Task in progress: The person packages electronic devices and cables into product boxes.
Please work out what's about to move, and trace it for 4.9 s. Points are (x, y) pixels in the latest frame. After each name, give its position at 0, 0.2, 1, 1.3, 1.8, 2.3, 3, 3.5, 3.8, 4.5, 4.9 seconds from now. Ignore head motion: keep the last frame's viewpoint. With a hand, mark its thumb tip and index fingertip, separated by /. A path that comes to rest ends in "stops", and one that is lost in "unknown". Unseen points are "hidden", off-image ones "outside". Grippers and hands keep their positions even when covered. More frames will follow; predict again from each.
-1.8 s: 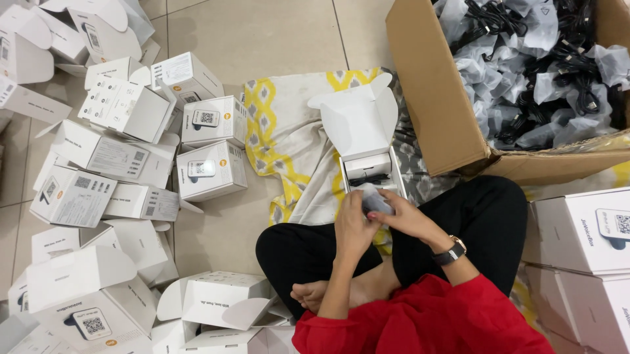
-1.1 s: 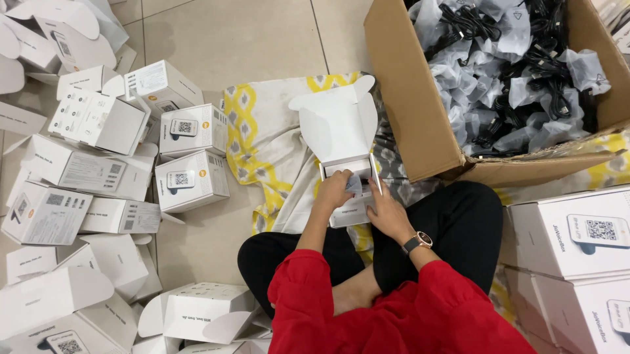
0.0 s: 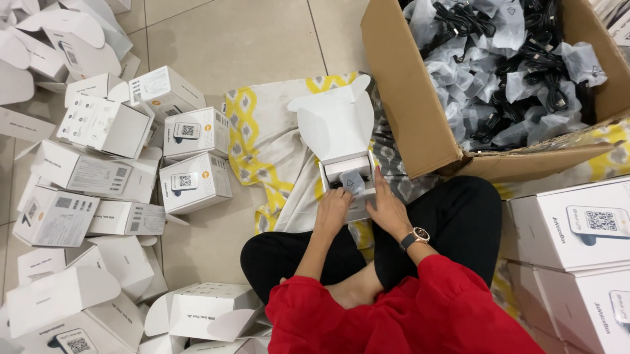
white JioVoiceBox product box: (349, 183) (348, 185) (346, 179) (349, 177) (353, 181) (354, 188) (349, 191) (354, 177) (352, 179) (353, 175) (349, 170)
left hand: (355, 200)/(350, 196) (351, 189)/(346, 189) (351, 194)/(350, 171) (334, 142)/(319, 130) (346, 209)/(342, 198) (347, 211)/(345, 203) (347, 197)/(319, 176) (355, 204)/(338, 200) (360, 215)/(335, 201) (363, 217)/(331, 194) (349, 200)/(323, 186)
right hand: (367, 206)/(378, 168) (365, 203)/(386, 167) (372, 206)/(378, 173) (372, 206)/(378, 174) (379, 197)/(390, 178) (385, 203)/(382, 195) (375, 188)/(385, 155) (369, 195)/(384, 193) (368, 195)/(384, 197) (371, 195)/(387, 186) (374, 200)/(390, 171)

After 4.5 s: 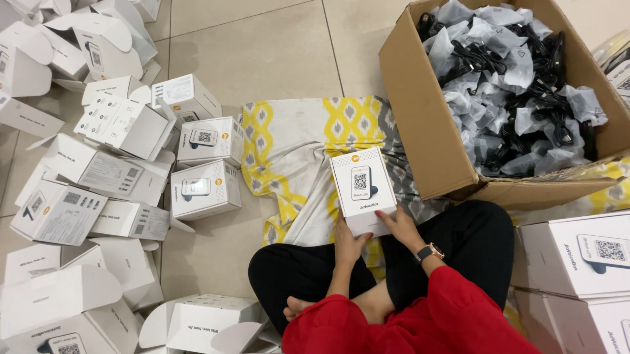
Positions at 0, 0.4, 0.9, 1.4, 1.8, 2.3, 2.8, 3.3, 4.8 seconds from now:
white JioVoiceBox product box: (363, 191) (365, 185) (365, 180) (353, 208) (438, 200) outside outside outside outside
left hand: (371, 233)/(340, 209) (362, 215)/(336, 200) (357, 196)/(333, 186) (331, 223)/(324, 222) (411, 239)/(392, 204) outside outside outside outside
right hand: (378, 213)/(393, 205) (386, 217)/(403, 189) (383, 214)/(396, 189) (368, 220)/(382, 199) (486, 247)/(516, 209) outside outside outside outside

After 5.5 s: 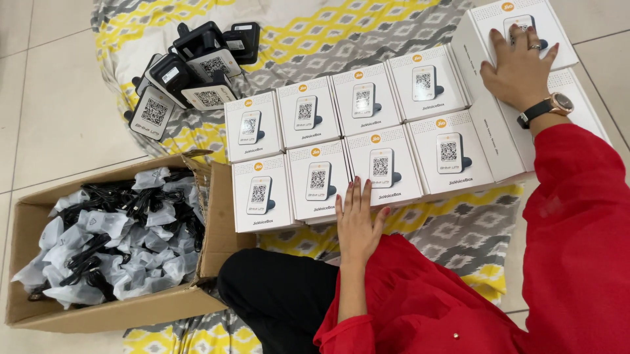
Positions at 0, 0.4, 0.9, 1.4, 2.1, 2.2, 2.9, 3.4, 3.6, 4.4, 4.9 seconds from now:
white JioVoiceBox product box: (515, 47) (513, 50) (501, 47) (501, 47) (501, 47) (501, 47) hidden hidden hidden hidden hidden
left hand: (387, 207)/(366, 180) (387, 208)/(366, 182) (386, 208)/(365, 181) (386, 209)/(364, 181) (392, 214)/(360, 182) (361, 223)/(330, 199) outside outside outside outside outside
right hand: (486, 66)/(495, 30) (477, 80)/(517, 42) (489, 95)/(518, 52) (483, 100)/(521, 48) (499, 97)/(534, 45) (468, 81)/(501, 40) outside outside outside outside outside

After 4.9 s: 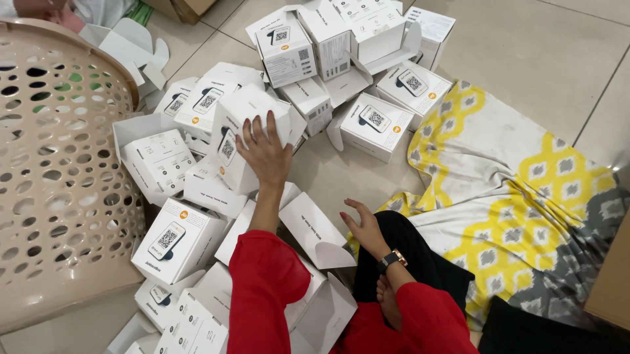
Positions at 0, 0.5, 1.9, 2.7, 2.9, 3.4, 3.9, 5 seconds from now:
white JioVoiceBox product box: (251, 138) (514, 209) (535, 248) (515, 242) (509, 243) (524, 252) (521, 244) (521, 244)
white cardboard insert: hidden hidden (563, 247) (539, 238) (510, 181) (460, 225) (448, 219) (448, 219)
left hand: (287, 142)/(269, 112) (498, 250)/(529, 246) (598, 206)/(597, 200) (516, 248)/(545, 211) (523, 214)/(487, 166) (495, 228)/(476, 197) outside outside
right hand: (342, 215)/(347, 201) (526, 235)/(494, 209) (475, 271)/(491, 263) (471, 269)/(487, 264) (472, 271)/(492, 257) (487, 279)/(507, 274) outside outside

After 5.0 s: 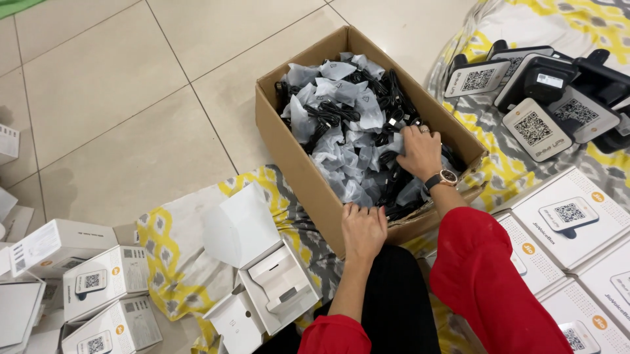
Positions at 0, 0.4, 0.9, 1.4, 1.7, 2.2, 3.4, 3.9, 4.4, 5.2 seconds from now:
coiled black USB cable: hidden (373, 127) (248, 284) (294, 273) stops
power adapter in translucent bag: (399, 144) (394, 141) (268, 291) (315, 279) (297, 294) (296, 289) (294, 297) (297, 288) (299, 286) (294, 303)
left hand: (383, 207)/(375, 215) (381, 216)/(373, 214) (234, 298)/(246, 285) (273, 310)/(250, 299) (299, 317)/(284, 302) (288, 319)/(278, 314) (279, 315)/(281, 307) (277, 306)/(273, 302) (281, 313)/(281, 314) (300, 319)/(279, 296)
right hand: (401, 154)/(406, 132) (381, 148)/(398, 133) (270, 309)/(269, 277) (309, 267)/(299, 263) (292, 284)/(283, 273) (295, 279)/(288, 277) (297, 274)/(293, 275) (302, 264)/(296, 267) (308, 257)/(297, 261) (288, 275)/(286, 274)

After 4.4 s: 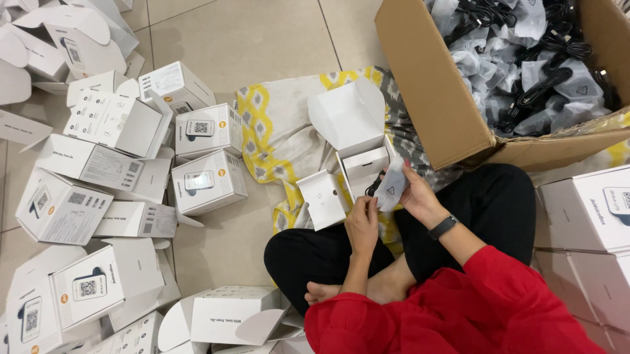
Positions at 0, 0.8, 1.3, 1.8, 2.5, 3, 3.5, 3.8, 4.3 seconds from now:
power adapter in translucent bag: (392, 185) (383, 199) (349, 188) (377, 181) (368, 171) stops
left hand: (374, 200)/(371, 202) (385, 214)/(377, 185) (359, 192)/(338, 182) (386, 184)/(365, 187) (377, 181)/(358, 167) (370, 185)/(361, 165) (371, 186)/(363, 166) (371, 185)/(360, 168) (372, 180)/(361, 167)
right hand: (406, 164)/(390, 166) (381, 174)/(377, 175) (385, 191)/(383, 178) (379, 195)/(379, 185) (386, 195)/(383, 182) (386, 198)/(386, 184) stops

